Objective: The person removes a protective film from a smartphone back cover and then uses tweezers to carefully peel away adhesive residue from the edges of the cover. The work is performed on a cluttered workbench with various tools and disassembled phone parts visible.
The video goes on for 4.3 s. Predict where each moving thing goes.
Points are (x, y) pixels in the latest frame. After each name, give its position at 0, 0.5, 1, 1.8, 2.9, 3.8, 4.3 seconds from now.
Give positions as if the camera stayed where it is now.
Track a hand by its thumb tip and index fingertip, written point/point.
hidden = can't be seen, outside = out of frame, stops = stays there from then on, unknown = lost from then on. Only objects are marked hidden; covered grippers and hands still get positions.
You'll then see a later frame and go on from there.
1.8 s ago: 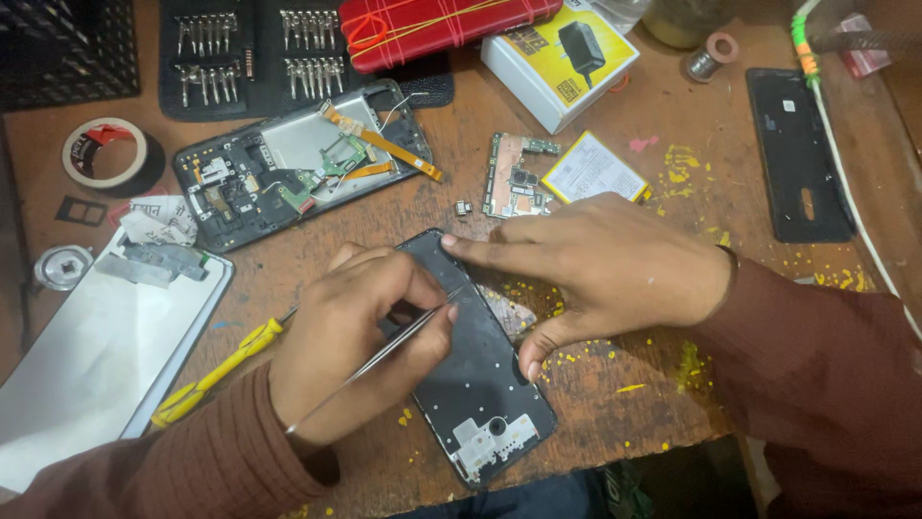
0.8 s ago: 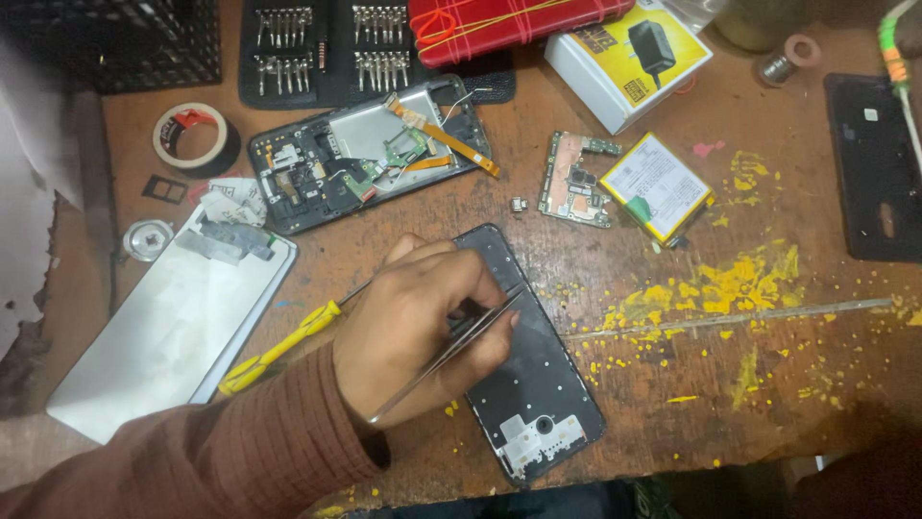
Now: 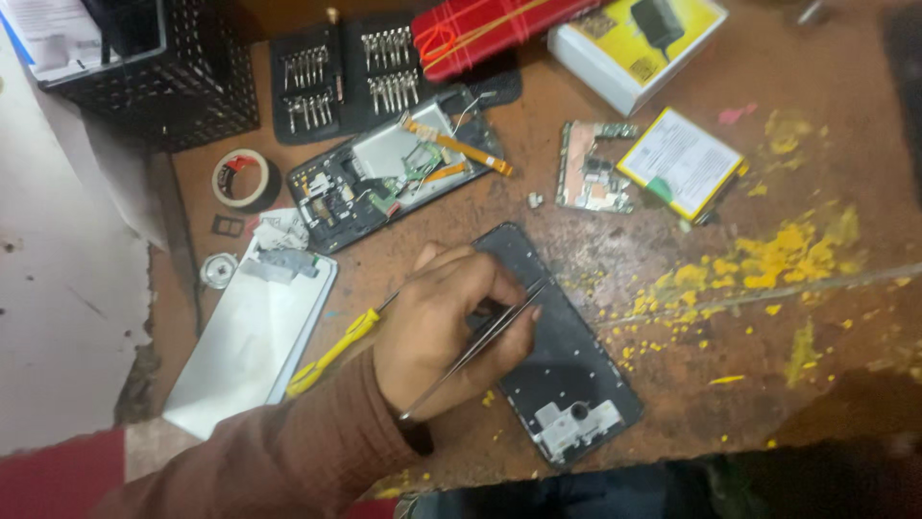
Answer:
metal tweezers: (477, 347) (466, 351) (472, 352) (470, 339) (465, 350) (461, 345) (451, 339)
black phone cover with silver plate: (547, 349) (547, 349) (547, 349) (537, 350) stops
left hand: (525, 323)/(504, 315) (514, 323)/(492, 312) (521, 330)/(502, 318) (521, 321)/(507, 306) (522, 318)/(504, 308) (514, 325)/(502, 306) (510, 315)/(499, 296)

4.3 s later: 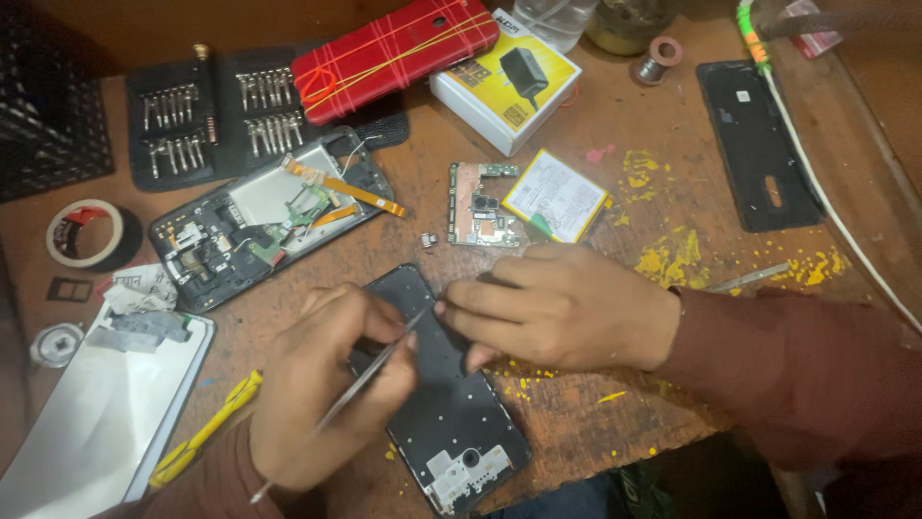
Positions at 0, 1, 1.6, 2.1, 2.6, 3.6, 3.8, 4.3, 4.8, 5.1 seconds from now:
metal tweezers: (350, 394) (399, 406) (404, 395) stops
right hand: (470, 366)/(451, 310) (482, 345)/(453, 329) (498, 364)/(466, 340) (487, 330)/(449, 305) (481, 343)/(450, 319) (490, 343)/(458, 319) (494, 361)/(460, 328) (488, 329)/(453, 299) (486, 348)/(452, 325) (489, 355)/(455, 327)

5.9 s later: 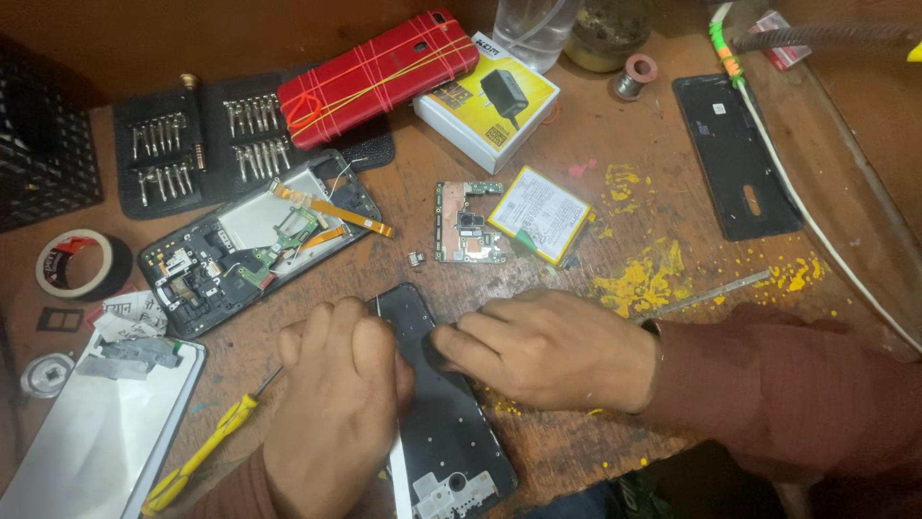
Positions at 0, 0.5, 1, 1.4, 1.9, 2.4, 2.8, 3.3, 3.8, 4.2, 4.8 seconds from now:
metal tweezers: (393, 418) (392, 418) (394, 417) (391, 421) (364, 442) (368, 443) (352, 447) (355, 448) (358, 456) (359, 454) (369, 462)
black phone cover with silver plate: (429, 411) (428, 411) (430, 410) (429, 413) (437, 417) (442, 431) (438, 426) (434, 434) (441, 446) stops
left hand: (403, 367)/(391, 353) (403, 365)/(391, 350) (404, 364)/(390, 351) (400, 362)/(388, 343) (410, 373)/(399, 353) (419, 400)/(407, 378) (413, 407)/(401, 384) (417, 403)/(399, 385) (429, 421)/(413, 399) stops
right hand: (466, 364)/(446, 332) (481, 374)/(448, 345) (468, 392)/(459, 366) (491, 466)/(444, 330) (497, 460)/(426, 320) (504, 470)/(411, 304) (488, 427)/(390, 318) (494, 442)/(398, 292) (488, 445)/(419, 310) (490, 445)/(420, 309) (486, 414)/(410, 311)

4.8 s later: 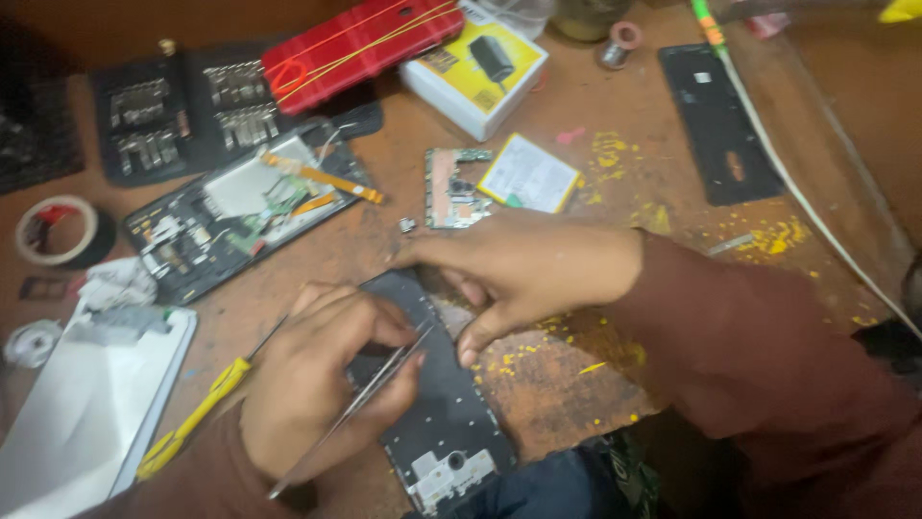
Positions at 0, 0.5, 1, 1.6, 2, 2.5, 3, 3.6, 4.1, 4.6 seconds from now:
metal tweezers: (354, 408) (361, 404) (356, 399) (358, 400) (363, 403) (365, 400) (359, 401) (359, 399) (375, 413) (370, 408)

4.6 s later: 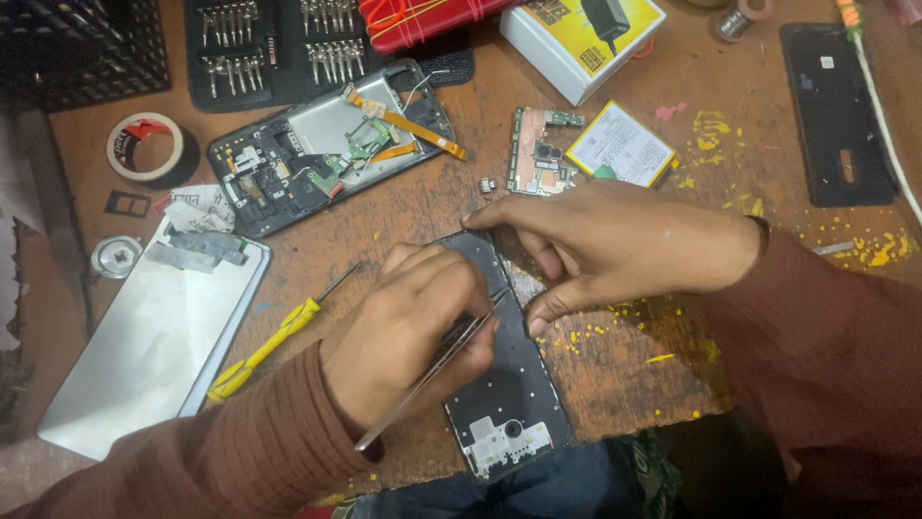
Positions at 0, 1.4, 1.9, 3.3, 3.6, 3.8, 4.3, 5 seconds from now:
left hand: (488, 339)/(473, 312) (486, 341)/(473, 328) (487, 347)/(474, 333) (489, 358)/(478, 342) (490, 358)/(475, 344) (490, 359)/(479, 343) (491, 361)/(479, 345) (498, 356)/(484, 340)
right hand: (536, 331)/(467, 222) (525, 368)/(464, 219) (527, 368)/(461, 220) (546, 378)/(461, 211) (548, 379)/(466, 213) (544, 383)/(461, 212) (548, 380)/(464, 212) (549, 376)/(472, 213)

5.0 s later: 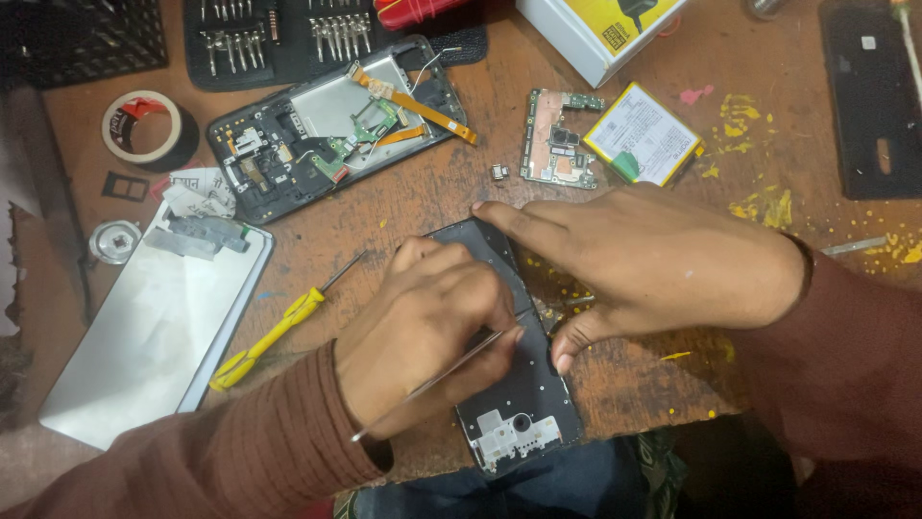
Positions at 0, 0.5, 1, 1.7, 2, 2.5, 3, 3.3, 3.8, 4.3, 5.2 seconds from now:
metal tweezers: (442, 375) (428, 374) (431, 374) (430, 374) (436, 375) (434, 382) (434, 377) (438, 392) (435, 395) (436, 396) (440, 416)
left hand: (511, 354)/(498, 338) (501, 341)/(482, 328) (501, 360)/(486, 340) (502, 359)/(487, 340) (509, 343)/(490, 329) (503, 357)/(491, 337) (502, 347)/(488, 329) (499, 372)/(492, 355) (500, 375)/(487, 359) (505, 381)/(489, 361) (510, 377)/(496, 358)
right hand: (562, 375)/(486, 202) (565, 388)/(486, 202) (557, 390)/(489, 201) (561, 390)/(486, 202) (566, 385)/(493, 210) (561, 391)/(493, 209) (556, 393)/(487, 204) (556, 392)/(488, 202) (551, 398)/(484, 204) (542, 397)/(470, 199) (558, 389)/(480, 204)

